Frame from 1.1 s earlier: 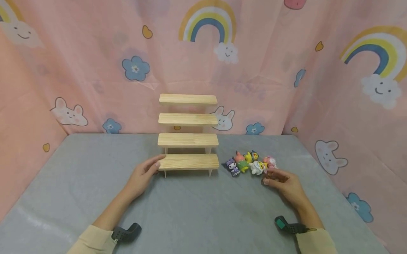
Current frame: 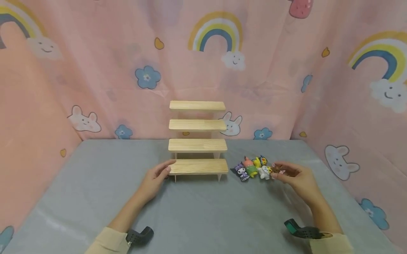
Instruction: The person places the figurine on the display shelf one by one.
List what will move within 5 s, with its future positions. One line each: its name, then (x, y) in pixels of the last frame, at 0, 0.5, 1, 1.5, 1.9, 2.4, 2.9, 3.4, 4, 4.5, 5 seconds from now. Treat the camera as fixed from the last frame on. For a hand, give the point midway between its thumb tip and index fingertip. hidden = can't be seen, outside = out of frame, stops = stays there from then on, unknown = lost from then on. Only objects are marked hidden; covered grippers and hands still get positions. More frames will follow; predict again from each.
brown animal figurine: (277, 171) (247, 143) (218, 129) (213, 142) (218, 142) (208, 147) (200, 155) (195, 161) stops
right hand: (277, 167) (249, 142) (221, 129) (216, 140) (222, 140) (210, 146) (202, 155) (198, 160) stops

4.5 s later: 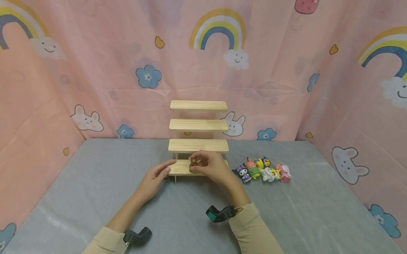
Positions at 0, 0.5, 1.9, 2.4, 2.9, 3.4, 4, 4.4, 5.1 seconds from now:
right hand: (196, 164) (196, 163) (196, 156) (210, 150) (241, 150) (271, 148) (287, 149) (292, 153) (289, 161)

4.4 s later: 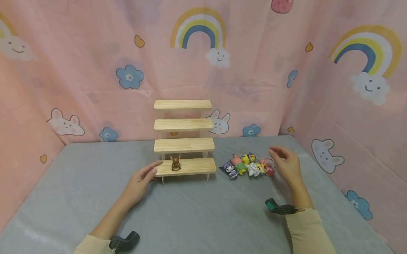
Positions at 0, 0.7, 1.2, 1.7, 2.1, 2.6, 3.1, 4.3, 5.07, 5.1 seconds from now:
pink figurine: (268, 167) (267, 166) (267, 166) (269, 164) (271, 161) (271, 162) (272, 160) (259, 146) (225, 141) (223, 141)
right hand: (275, 148) (273, 156) (268, 158) (270, 157) (273, 155) (271, 157) (272, 156) (261, 144) (227, 141) (225, 141)

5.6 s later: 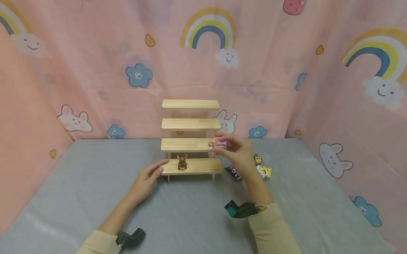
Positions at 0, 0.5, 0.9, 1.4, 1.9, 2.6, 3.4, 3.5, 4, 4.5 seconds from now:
pink figurine: (219, 145) (212, 151) (208, 154) (204, 157) stops
right hand: (220, 145) (214, 151) (210, 153) (206, 157) (205, 158) (203, 159) (206, 161) (205, 161) (206, 160) (216, 154)

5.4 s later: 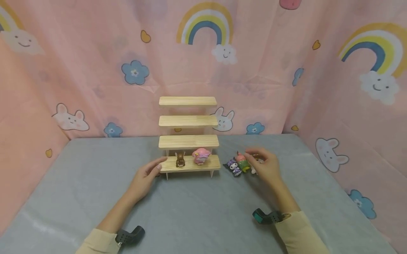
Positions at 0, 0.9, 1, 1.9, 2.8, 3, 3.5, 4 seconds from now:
white and yellow figurine: (256, 167) (258, 168) (258, 168) (264, 166) (270, 164) (265, 168) stops
right hand: (250, 153) (256, 166) (256, 166) (263, 163) (268, 157) (271, 158) (268, 159) (266, 161)

